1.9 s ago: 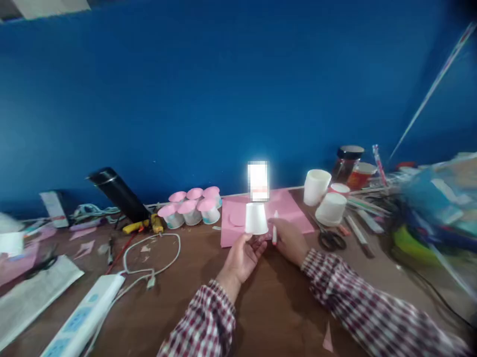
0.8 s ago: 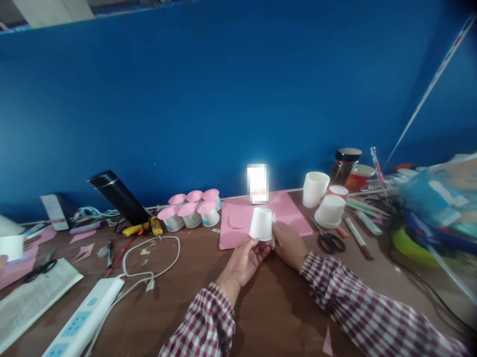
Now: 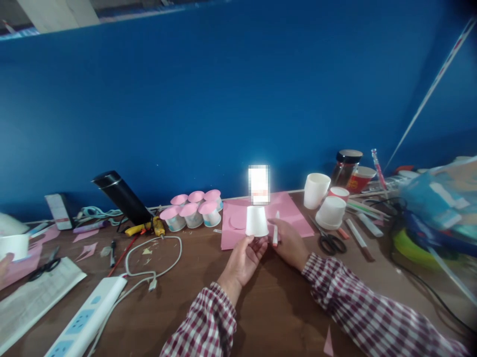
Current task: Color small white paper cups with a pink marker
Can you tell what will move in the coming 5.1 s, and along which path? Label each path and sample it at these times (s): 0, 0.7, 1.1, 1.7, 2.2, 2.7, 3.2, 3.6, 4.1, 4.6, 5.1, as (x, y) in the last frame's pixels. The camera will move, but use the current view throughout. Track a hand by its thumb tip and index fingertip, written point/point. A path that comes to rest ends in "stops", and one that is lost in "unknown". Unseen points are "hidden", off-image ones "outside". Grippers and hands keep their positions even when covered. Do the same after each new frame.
small white paper cup: (256, 221) (266, 224) (267, 224) (259, 235) (255, 232) stops
white marker with pink end: (276, 231) (285, 227) (286, 228) (280, 233) (282, 231) (283, 231) (287, 231) stops
left hand: (254, 235)/(257, 232) (264, 239)/(268, 233) (254, 233)/(250, 223) (256, 234)/(261, 228) (250, 230)/(258, 226) (250, 229)/(258, 226) (248, 229)/(253, 222) (246, 228)/(252, 225) stops
right hand: (270, 236)/(267, 222) (273, 229)/(277, 212) (275, 229)/(278, 213) (268, 238)/(269, 219) (270, 235)/(272, 217) (276, 230)/(271, 218) (278, 229)/(270, 221) (275, 230)/(270, 226) (276, 231)/(273, 229) stops

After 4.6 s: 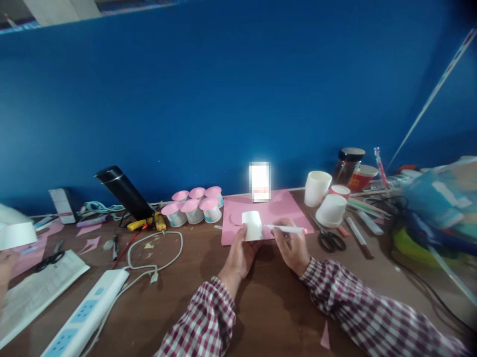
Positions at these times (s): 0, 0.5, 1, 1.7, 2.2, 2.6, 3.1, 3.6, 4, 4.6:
right hand: (275, 227)/(272, 228) (277, 228)/(273, 226) (277, 227)/(274, 224) (274, 235)/(270, 236) stops

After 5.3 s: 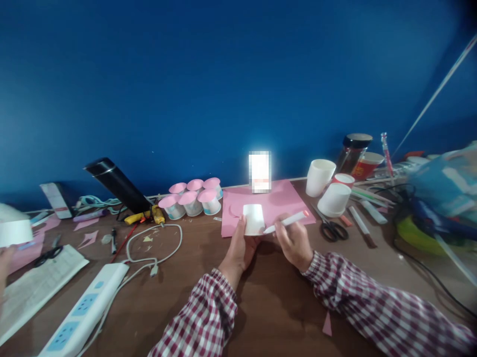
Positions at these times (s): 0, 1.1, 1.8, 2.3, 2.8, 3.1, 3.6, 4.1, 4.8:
small white paper cup: (254, 219) (255, 219) (255, 220) (255, 220) (254, 219) (254, 219) (263, 211) (276, 205) (264, 219)
white marker with pink end: (288, 221) (291, 218) (291, 219) (290, 219) (289, 219) (298, 213) (282, 216) (293, 210) (288, 208)
left hand: (243, 215)/(257, 214) (247, 217)/(258, 215) (246, 216)/(258, 215) (246, 215)/(258, 216) (244, 215)/(257, 215) (242, 214)/(258, 214) (237, 214)/(265, 212) (254, 220)/(256, 213) (262, 225)/(262, 216)
right hand: (277, 221)/(275, 227) (281, 217)/(278, 224) (281, 217)/(278, 224) (281, 217)/(278, 224) (280, 219)/(277, 225) (289, 211)/(282, 217) (273, 216)/(278, 204) (285, 213)/(290, 200) (268, 225)/(275, 207)

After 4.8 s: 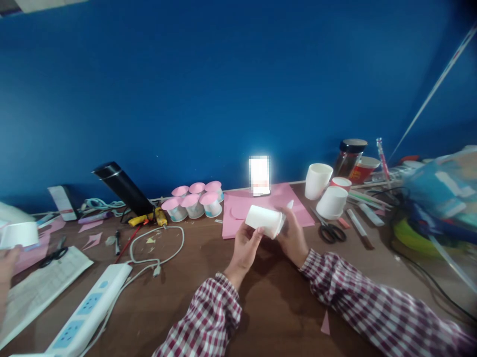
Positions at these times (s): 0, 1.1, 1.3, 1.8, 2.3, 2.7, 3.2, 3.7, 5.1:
small white paper cup: (264, 220) (256, 222) (252, 219) (252, 220) (251, 220) (250, 222) (255, 216) (255, 219) (252, 221)
white marker with pink end: (287, 210) (282, 220) (281, 219) (280, 221) (277, 223) (277, 224) (281, 221) (277, 224) (289, 227)
left hand: (262, 226)/(262, 218) (251, 219)/(257, 216) (245, 217)/(254, 215) (244, 217)/(254, 213) (244, 217)/(253, 214) (248, 219)/(253, 218) (244, 217)/(251, 213) (245, 217)/(256, 214) (243, 216)/(252, 215)
right hand: (268, 226)/(275, 209) (269, 227)/(271, 213) (265, 230)/(270, 212) (269, 228)/(269, 212) (269, 228)/(267, 216) (265, 228)/(266, 220) (269, 224)/(272, 215) (267, 226)/(268, 222) (277, 223)/(272, 216)

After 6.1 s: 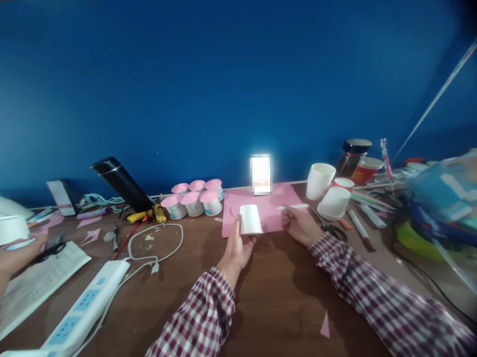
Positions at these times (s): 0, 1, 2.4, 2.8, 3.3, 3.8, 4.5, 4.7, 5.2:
white marker with pink end: (293, 207) (293, 188) (283, 186) (288, 193) (286, 217) (290, 209) (286, 219) (285, 220) (281, 222)
right hand: (284, 205)/(284, 206) (283, 188)/(280, 187) (284, 188)/(282, 180) (280, 194)/(275, 192) (271, 218)/(268, 220) (279, 208)/(277, 212) (273, 219)/(270, 221) (272, 220)/(269, 222) (269, 223)/(265, 222)

